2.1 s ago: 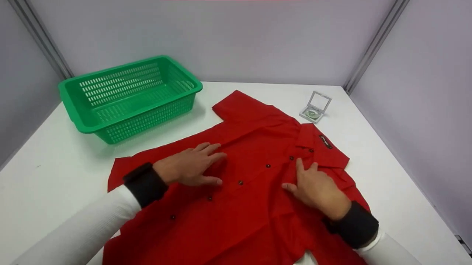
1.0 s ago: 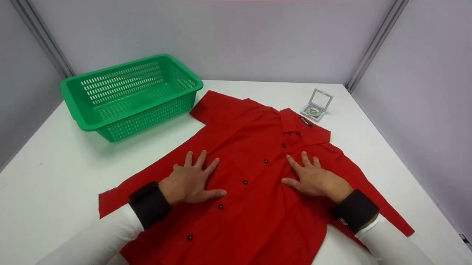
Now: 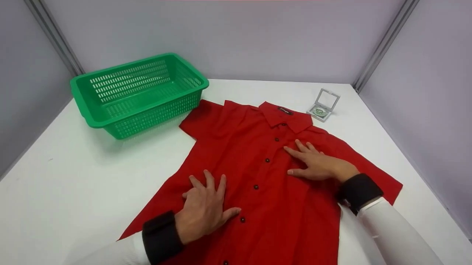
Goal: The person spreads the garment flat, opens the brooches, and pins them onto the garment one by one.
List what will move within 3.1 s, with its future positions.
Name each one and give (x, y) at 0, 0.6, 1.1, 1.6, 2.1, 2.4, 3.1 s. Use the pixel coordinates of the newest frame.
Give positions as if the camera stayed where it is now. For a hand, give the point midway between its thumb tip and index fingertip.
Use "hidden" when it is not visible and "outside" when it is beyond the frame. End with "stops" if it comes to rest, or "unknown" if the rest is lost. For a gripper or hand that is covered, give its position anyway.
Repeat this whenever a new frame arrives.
left hand: (229, 194) (231, 196) (233, 201) (237, 211) (238, 219) (232, 222) (182, 144)

